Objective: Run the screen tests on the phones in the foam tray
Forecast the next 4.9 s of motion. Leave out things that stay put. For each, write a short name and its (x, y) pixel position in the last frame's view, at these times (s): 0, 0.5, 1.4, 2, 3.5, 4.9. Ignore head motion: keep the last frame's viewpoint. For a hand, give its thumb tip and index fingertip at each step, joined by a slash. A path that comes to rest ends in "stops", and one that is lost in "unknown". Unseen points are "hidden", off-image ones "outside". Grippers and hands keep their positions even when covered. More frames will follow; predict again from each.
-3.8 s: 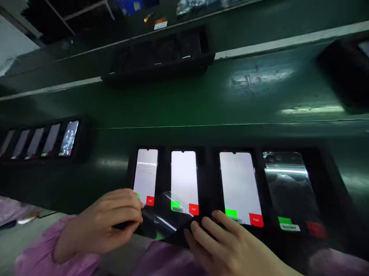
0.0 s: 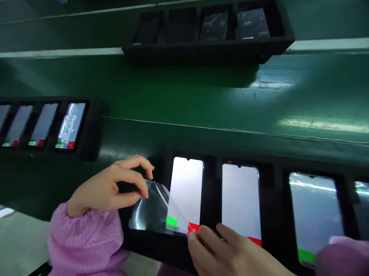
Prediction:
clear screen protector film: (159, 209) (182, 185) (185, 184) (188, 198) stops
left hand: (136, 186)/(144, 200) (158, 155)/(161, 147) (159, 157)/(163, 150) (145, 246)/(158, 226) (213, 224)/(208, 196) (182, 198)/(171, 179)
right hand: (198, 248)/(194, 246) (200, 177)/(197, 182) (206, 184)/(211, 183) (229, 262)/(210, 234) (320, 252)/(336, 224) outside

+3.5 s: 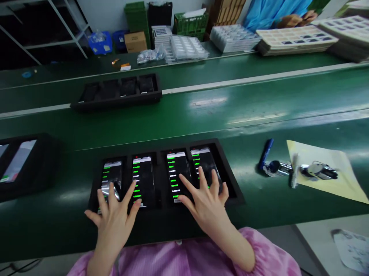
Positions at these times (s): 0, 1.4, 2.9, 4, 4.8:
left hand: (135, 200)/(131, 184) (111, 189)/(106, 180) (126, 211)/(117, 195) (137, 200)/(136, 186) (107, 222)/(107, 208)
right hand: (183, 192)/(184, 174) (209, 184)/(205, 177) (218, 181)/(212, 178) (185, 190)/(185, 175) (205, 209)/(199, 191)

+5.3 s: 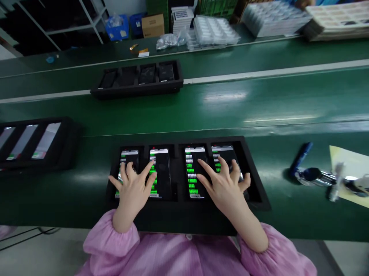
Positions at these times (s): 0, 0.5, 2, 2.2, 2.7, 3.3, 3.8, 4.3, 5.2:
left hand: (153, 177)/(152, 164) (113, 188)/(104, 175) (120, 194)/(117, 180) (121, 200)/(118, 185) (124, 200)/(124, 186) (124, 199)/(124, 186) (124, 198)/(124, 185) (125, 193)/(125, 183) (157, 203)/(154, 186)
right hand: (199, 176)/(200, 163) (249, 192)/(237, 182) (241, 194)/(233, 182) (242, 193)/(234, 184) (243, 192)/(234, 184) (203, 192)/(198, 181) (206, 196)/(200, 188) (204, 196)/(199, 188) (204, 194)/(199, 188)

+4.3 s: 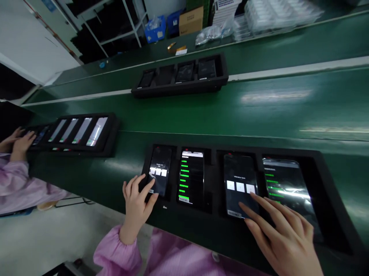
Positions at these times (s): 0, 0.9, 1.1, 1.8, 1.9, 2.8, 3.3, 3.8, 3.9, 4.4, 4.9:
left hand: (154, 189)/(155, 179) (186, 208)/(185, 190) (188, 209)/(187, 191) (188, 209)/(188, 192) (188, 209)/(188, 193) (188, 209)/(187, 192) (184, 199)/(175, 177) (150, 200)/(144, 184) (149, 201)/(143, 185) (151, 199)/(147, 185) (139, 188)/(135, 173)
right hand: (249, 218)/(242, 206) (249, 215)/(241, 205) (250, 214)/(242, 205) (271, 207)/(259, 192) (317, 222)/(294, 202) (292, 247)/(269, 223) (259, 228)/(249, 211) (208, 218)/(204, 201) (198, 212)/(196, 196) (214, 215)/(206, 204) (278, 203)/(267, 187)

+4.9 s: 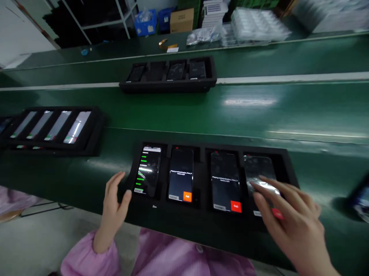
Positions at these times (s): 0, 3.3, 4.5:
left hand: (128, 188)/(123, 173) (144, 165)/(142, 157) (184, 199)/(182, 183)
right hand: (256, 194)/(248, 181) (333, 219)/(314, 202) (273, 218)/(251, 204)

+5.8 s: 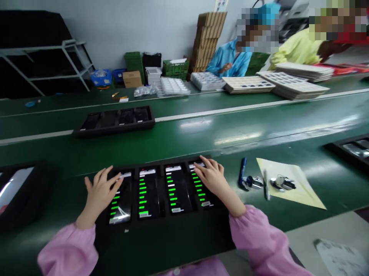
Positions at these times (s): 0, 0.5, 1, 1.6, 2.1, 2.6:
left hand: (117, 182)/(119, 179) (142, 188)/(144, 184) (116, 193)/(114, 183) (118, 193)/(118, 185) unknown
right hand: (198, 169)/(196, 167) (173, 182)/(175, 178) (194, 175)/(193, 173) (188, 176)/(185, 172) (165, 189)/(168, 181) (170, 178)/(170, 176)

